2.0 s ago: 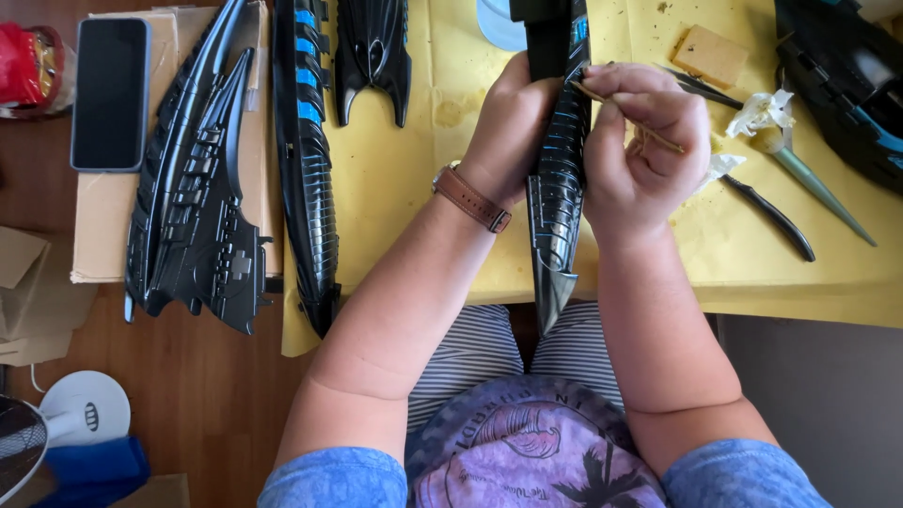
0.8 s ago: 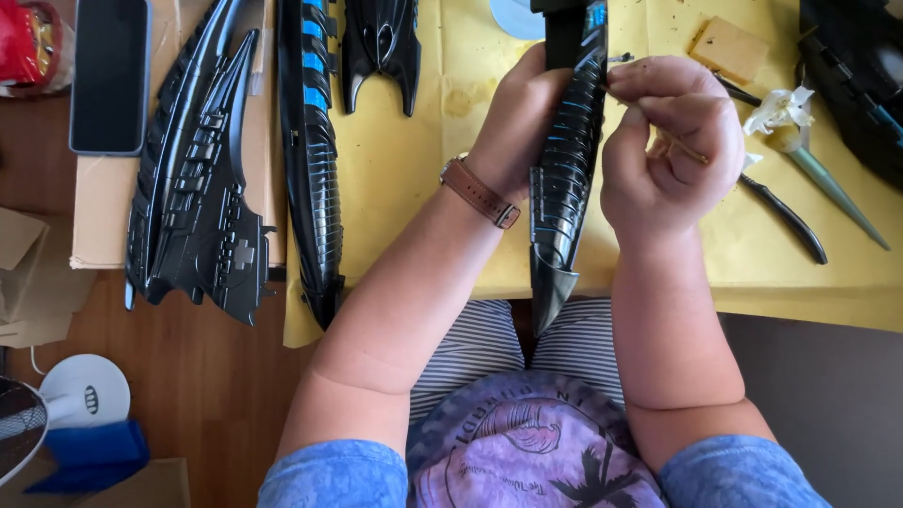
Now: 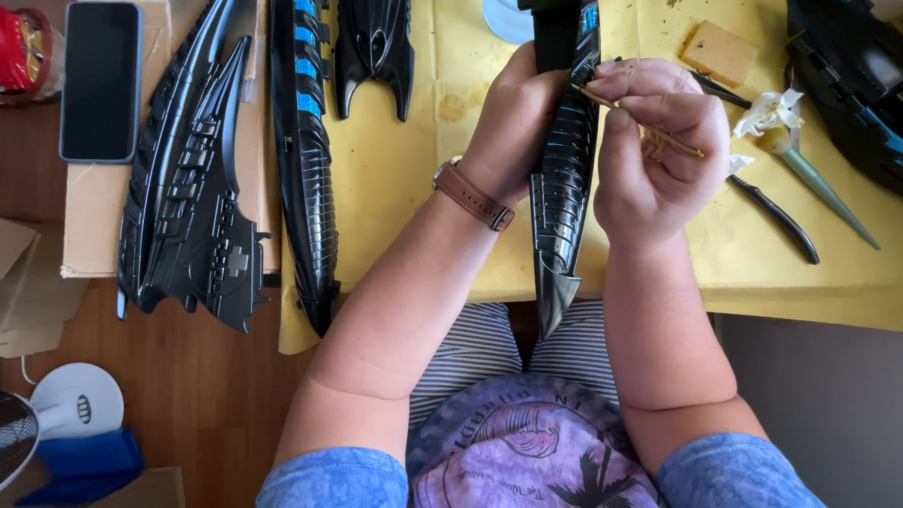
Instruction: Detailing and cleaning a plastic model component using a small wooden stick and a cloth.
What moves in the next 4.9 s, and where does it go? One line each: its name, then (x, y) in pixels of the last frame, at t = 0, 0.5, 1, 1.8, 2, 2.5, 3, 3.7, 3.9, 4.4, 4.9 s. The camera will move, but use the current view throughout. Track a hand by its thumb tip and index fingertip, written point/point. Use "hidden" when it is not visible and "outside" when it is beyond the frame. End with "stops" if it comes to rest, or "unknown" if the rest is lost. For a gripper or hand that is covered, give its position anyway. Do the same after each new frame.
thin wooden stick: (638, 120) (630, 123) (634, 122) (643, 122) (650, 126) (648, 124) (656, 125) (653, 131) (647, 122) (634, 126) (637, 129)

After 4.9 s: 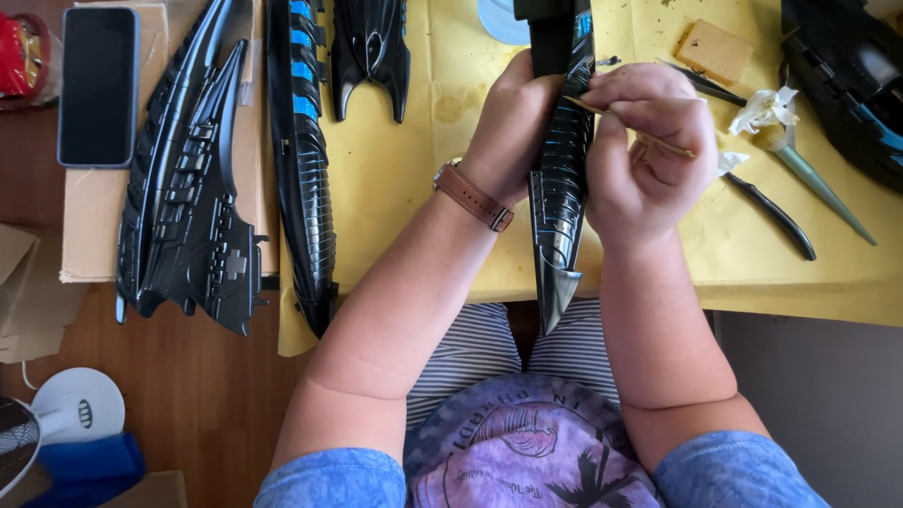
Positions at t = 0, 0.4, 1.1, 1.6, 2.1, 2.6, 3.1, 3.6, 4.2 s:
long black ribbed model part with blue stripes: (564, 141) (565, 140) (565, 142) (564, 139) (558, 138) (554, 133) (556, 118) (562, 136) (570, 148)
thin wooden stick: (629, 127) (637, 129) (625, 129) (622, 122) (650, 129) (671, 138) (687, 145) (662, 161) (645, 152)
left hand: (571, 87)/(572, 75) (575, 86)/(573, 75) (569, 86)/(564, 79) (560, 77)/(561, 69) (559, 82)/(556, 72) (565, 76)/(574, 62) (579, 72)/(581, 61) (593, 86)/(592, 70) (584, 89)/(583, 63)
right hand: (622, 108)/(626, 124) (624, 109)/(627, 125) (621, 109)/(625, 124) (607, 99)/(619, 120) (636, 113)/(643, 126) (656, 114)/(668, 125) (667, 134)/(672, 127) (647, 143)/(655, 152) (638, 133)/(642, 146)

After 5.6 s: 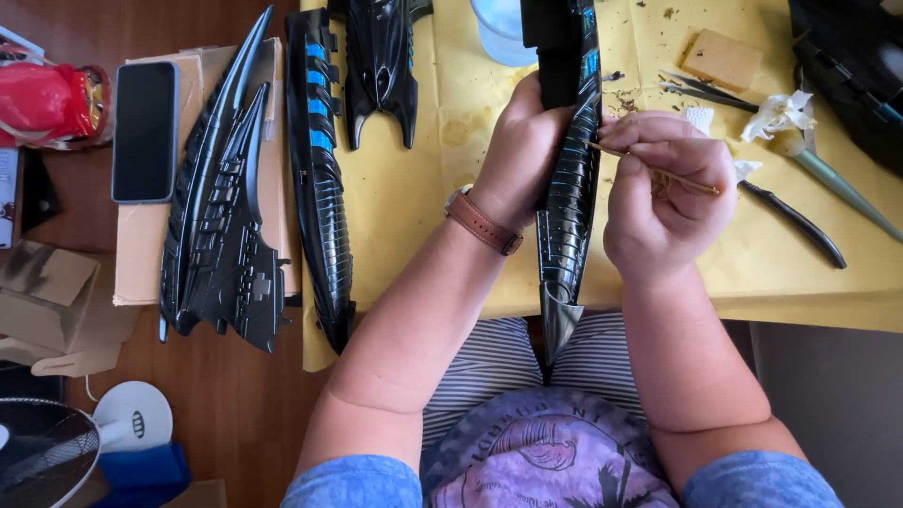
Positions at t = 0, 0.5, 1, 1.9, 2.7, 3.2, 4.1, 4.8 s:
thin wooden stick: (653, 168) (654, 178) (656, 183) (647, 183) (647, 181) (635, 172) (648, 189) (652, 197)
right hand: (639, 147)/(644, 163) (634, 160)/(641, 167) (637, 166)/(644, 176) (632, 164)/(633, 171) (635, 166)/(639, 172) (626, 157)/(629, 169) (632, 175)/(638, 177) (636, 178)/(637, 183)

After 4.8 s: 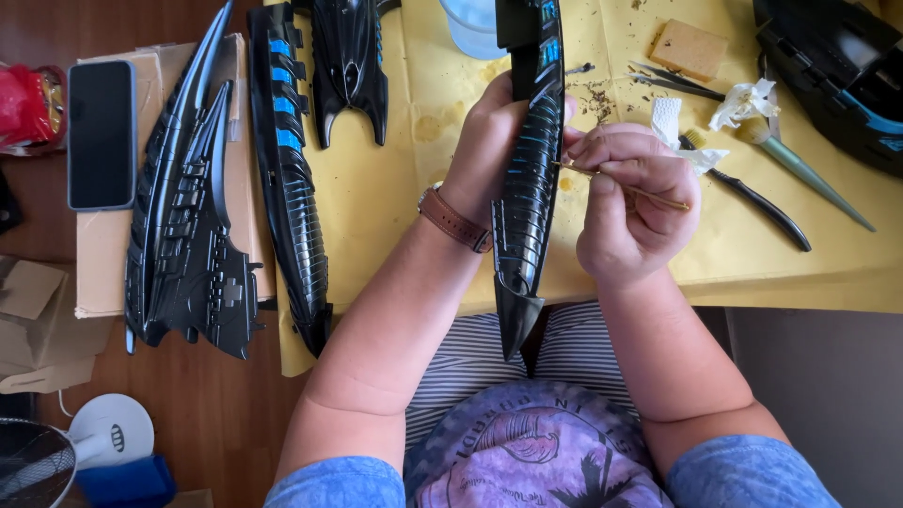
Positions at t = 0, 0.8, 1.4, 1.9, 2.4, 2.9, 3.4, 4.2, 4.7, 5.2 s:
thin wooden stick: (621, 185) (611, 175) (602, 164) (601, 170) (621, 178) (622, 180) (617, 179) (619, 180) (640, 174) (610, 194)
left hand: (556, 103)/(557, 87) (549, 99)/(545, 80) (546, 96)/(542, 76) (555, 104)/(548, 81) (561, 90)/(545, 85) (561, 94)/(546, 86) (555, 97)/(545, 83) (547, 93)/(539, 82) (536, 95)/(542, 80) (555, 91)/(539, 84)
right hand: (605, 166)/(606, 171) (592, 160)/(597, 166) (593, 151)/(595, 163) (595, 158)/(600, 167) (603, 169)/(611, 173) (601, 169)/(604, 176) (597, 169)/(604, 174) (602, 168)/(610, 176) (620, 170)/(632, 173) (596, 183)/(600, 187)

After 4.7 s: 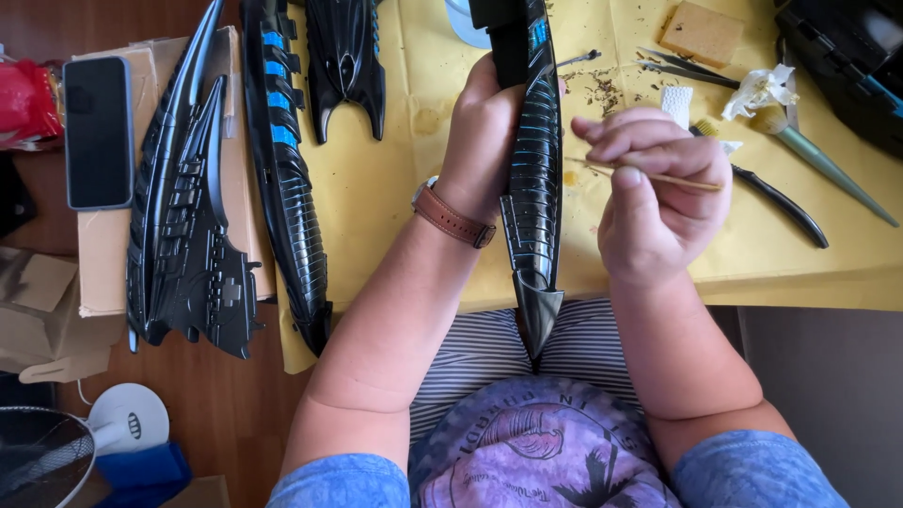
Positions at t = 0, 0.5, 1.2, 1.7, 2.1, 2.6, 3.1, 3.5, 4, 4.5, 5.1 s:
thin wooden stick: (643, 174) (612, 194) (622, 196) (600, 200) (595, 203) (584, 200) (618, 204) (611, 206) (616, 205) (596, 220) (610, 213)
left hand: (538, 88)/(544, 71) (557, 84)/(541, 76) (558, 88)/(547, 81) (543, 94)/(542, 76) (541, 90)/(540, 70) (544, 90)/(541, 69) (548, 87)/(545, 77) (545, 92)/(543, 77) (545, 89)/(543, 76) (535, 92)/(541, 70) (536, 88)/(535, 68)
right hand: (623, 169)/(636, 172) (597, 183)/(601, 187) (602, 184)/(610, 189) (586, 189)/(589, 194) (591, 181)/(590, 197) (583, 179)/(583, 192) (600, 196)/(601, 198) (599, 198)/(597, 198) (599, 197)/(596, 198) (591, 207)/(595, 217) (591, 194)/(594, 206)

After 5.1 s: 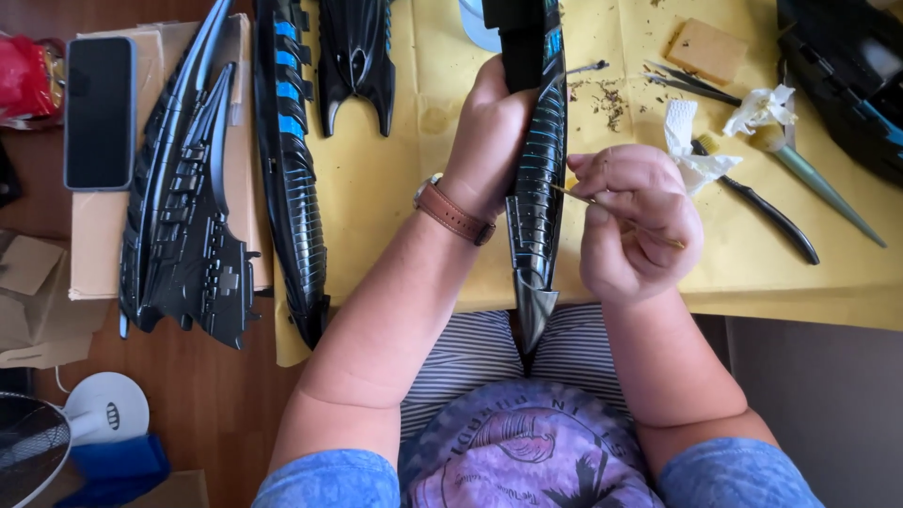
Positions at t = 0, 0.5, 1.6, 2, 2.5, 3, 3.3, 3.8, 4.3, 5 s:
thin wooden stick: (618, 216) (615, 210) (623, 215) (621, 216) (617, 216) (599, 222) (596, 216) (614, 215) (633, 228) (630, 235)
right hand: (600, 196)/(602, 208) (598, 198)/(600, 205) (609, 208)/(603, 209) (603, 207)/(602, 209) (598, 202)/(598, 208) (585, 202)/(583, 212) (589, 204)/(590, 211) (596, 195)/(597, 211) (617, 220)/(621, 216) (613, 223)/(612, 217)

